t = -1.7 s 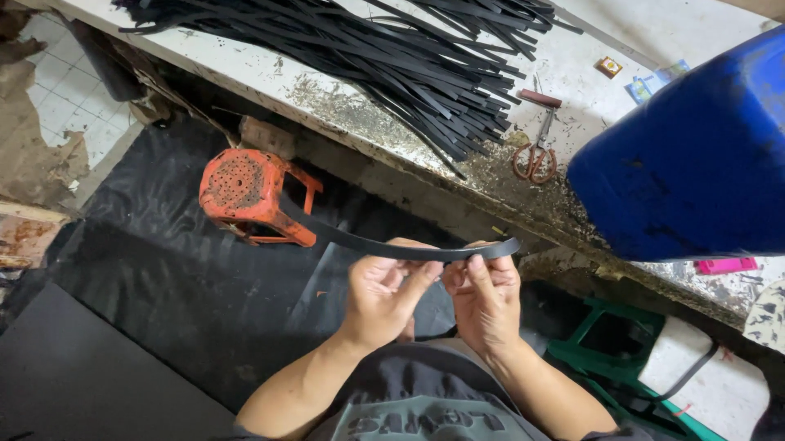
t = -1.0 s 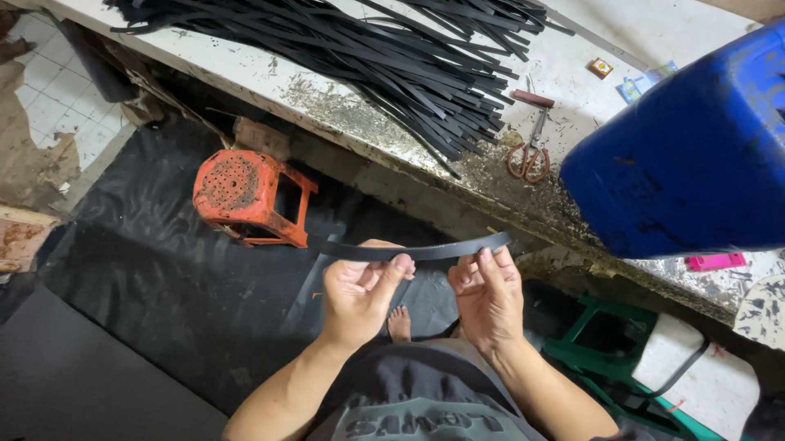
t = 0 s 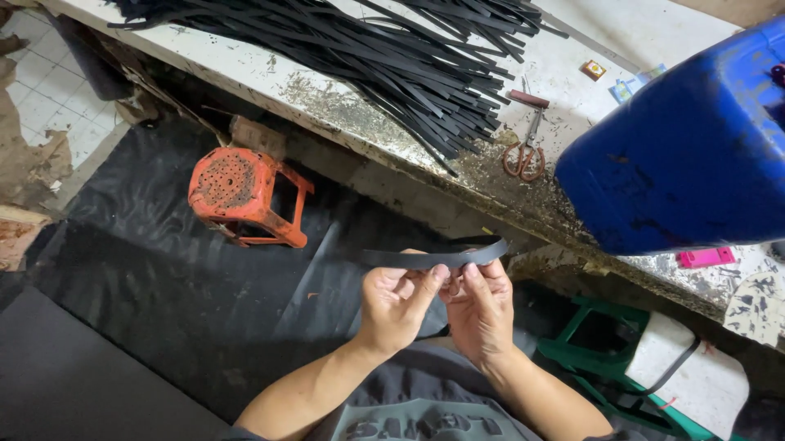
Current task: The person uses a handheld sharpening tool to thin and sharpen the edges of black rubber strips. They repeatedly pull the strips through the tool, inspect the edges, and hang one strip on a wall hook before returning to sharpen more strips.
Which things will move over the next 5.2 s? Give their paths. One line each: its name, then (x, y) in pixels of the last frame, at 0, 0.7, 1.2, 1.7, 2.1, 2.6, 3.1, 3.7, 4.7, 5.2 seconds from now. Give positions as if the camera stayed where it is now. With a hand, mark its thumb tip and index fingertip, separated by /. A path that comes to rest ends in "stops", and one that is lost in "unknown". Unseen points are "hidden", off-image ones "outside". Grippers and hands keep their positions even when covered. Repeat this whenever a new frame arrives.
black rubber strip: (432, 261) (457, 288) (466, 322) (429, 339) (399, 346) (395, 346) (402, 343) (406, 350) (423, 324) (380, 348)
left hand: (449, 270)/(449, 270) (467, 300)/(473, 307) (476, 342)/(476, 346) (457, 357)/(455, 358) (424, 366)/(425, 370) (390, 366)/(393, 368) (399, 363)/(398, 366) (387, 370)/(390, 375) (357, 346)/(369, 353) (394, 354)/(393, 361)
right hand: (470, 266)/(467, 264) (493, 292)/(486, 290) (526, 317)/(519, 322) (495, 330)/(486, 326) (458, 343)/(453, 330) (461, 341)/(458, 331) (461, 340)/(460, 340) (475, 347)/(474, 341) (572, 343)/(584, 355) (475, 352)/(478, 340)

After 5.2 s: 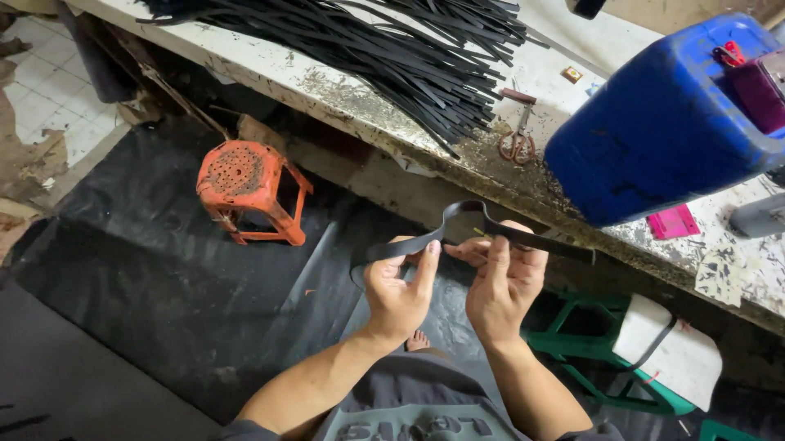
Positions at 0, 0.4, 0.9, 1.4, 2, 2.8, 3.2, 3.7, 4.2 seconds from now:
black rubber strip: (423, 243) (419, 246) (409, 242) (378, 240) (328, 170) (170, 85) (99, 25) outside outside
left hand: (437, 245)/(435, 252) (436, 244)/(434, 255) (424, 246)/(422, 248) (330, 257)/(351, 274) (305, 201)/(296, 237) (141, 100)/(148, 108) (65, 43)/(88, 64) outside/(40, 26) outside
right hand: (504, 238)/(506, 231) (483, 238)/(486, 226) (473, 241)/(481, 231) (487, 229)/(493, 215) (417, 128)/(424, 117) (254, 36)/(266, 31) outside outside outside

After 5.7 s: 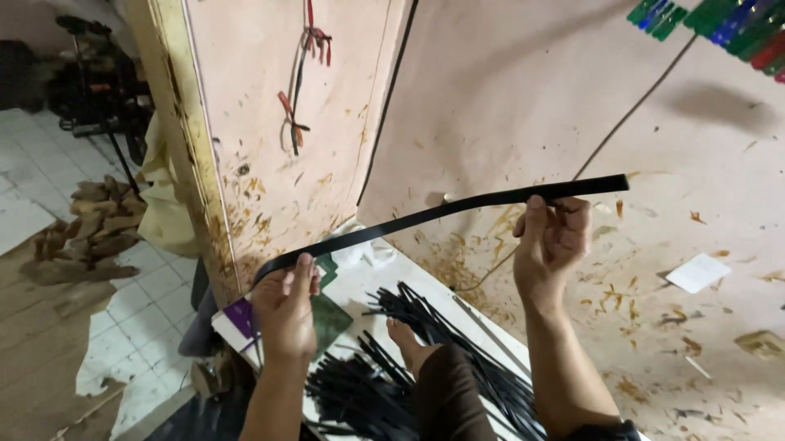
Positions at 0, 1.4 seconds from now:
black rubber strip: (386, 228) (462, 79)
left hand: (307, 258)/(311, 281) (431, 134)/(435, 133)
right hand: (535, 202)/(543, 199) (515, 11)/(518, 12)

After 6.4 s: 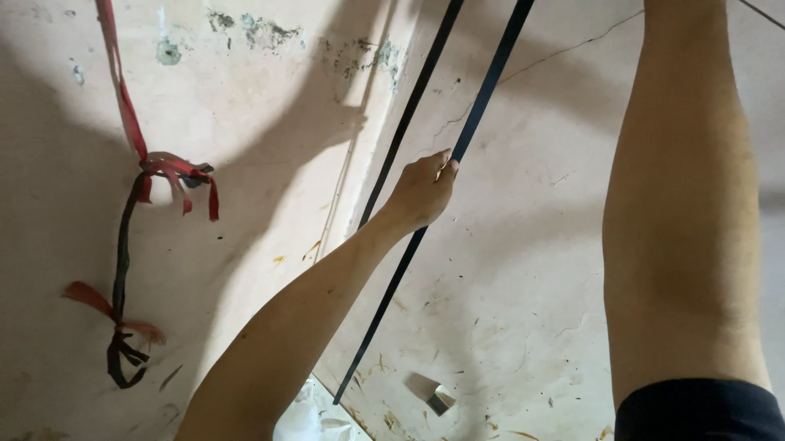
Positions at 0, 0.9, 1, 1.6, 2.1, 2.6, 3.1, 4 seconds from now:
black rubber strip: (456, 157) (431, 185) (429, 191) outside stops
left hand: (454, 162)/(450, 155) (432, 181)/(419, 161) (429, 187)/(416, 167) (395, 396)/(396, 364) outside outside unknown

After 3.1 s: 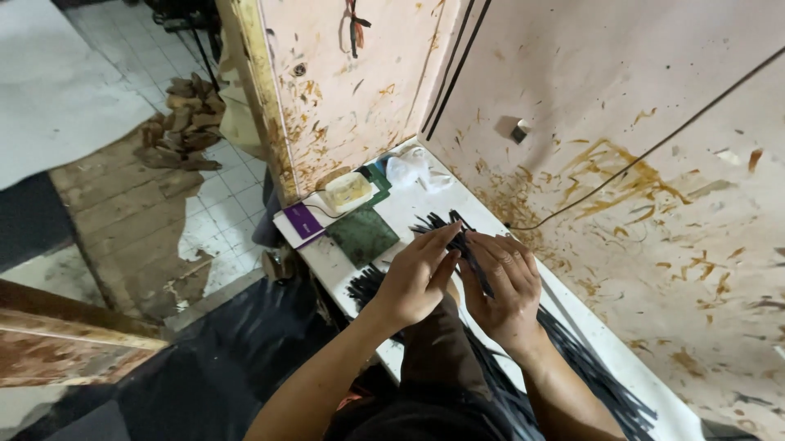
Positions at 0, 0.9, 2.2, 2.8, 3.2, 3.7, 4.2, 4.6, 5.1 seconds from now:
left hand: (456, 255)/(462, 219) (416, 291)/(417, 254) outside outside outside outside (571, 436)/(577, 427) outside/(584, 433) outside
right hand: (461, 257)/(465, 245) (462, 284)/(466, 271) outside outside outside outside outside/(528, 440) outside/(518, 439) outside

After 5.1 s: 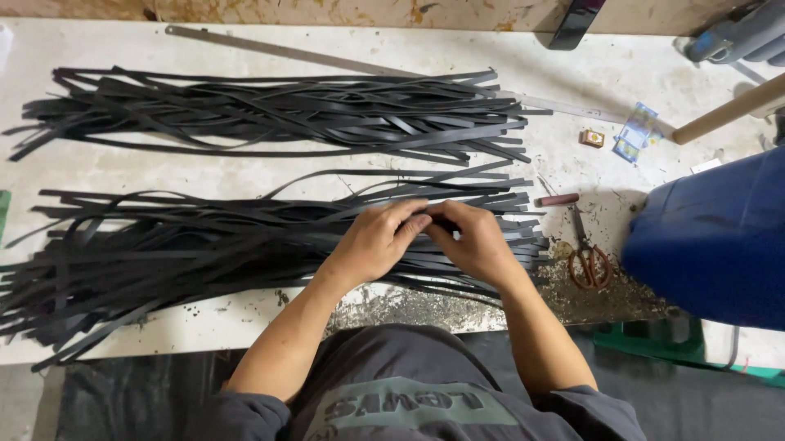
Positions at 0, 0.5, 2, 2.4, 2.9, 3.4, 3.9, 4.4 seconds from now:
black rubber strip: (437, 222) (470, 218) outside outside outside outside outside outside
left hand: (424, 214)/(432, 202) (462, 226)/(466, 215) outside outside outside outside outside outside
right hand: (427, 229)/(425, 219) (473, 221)/(472, 222) outside outside outside outside outside outside

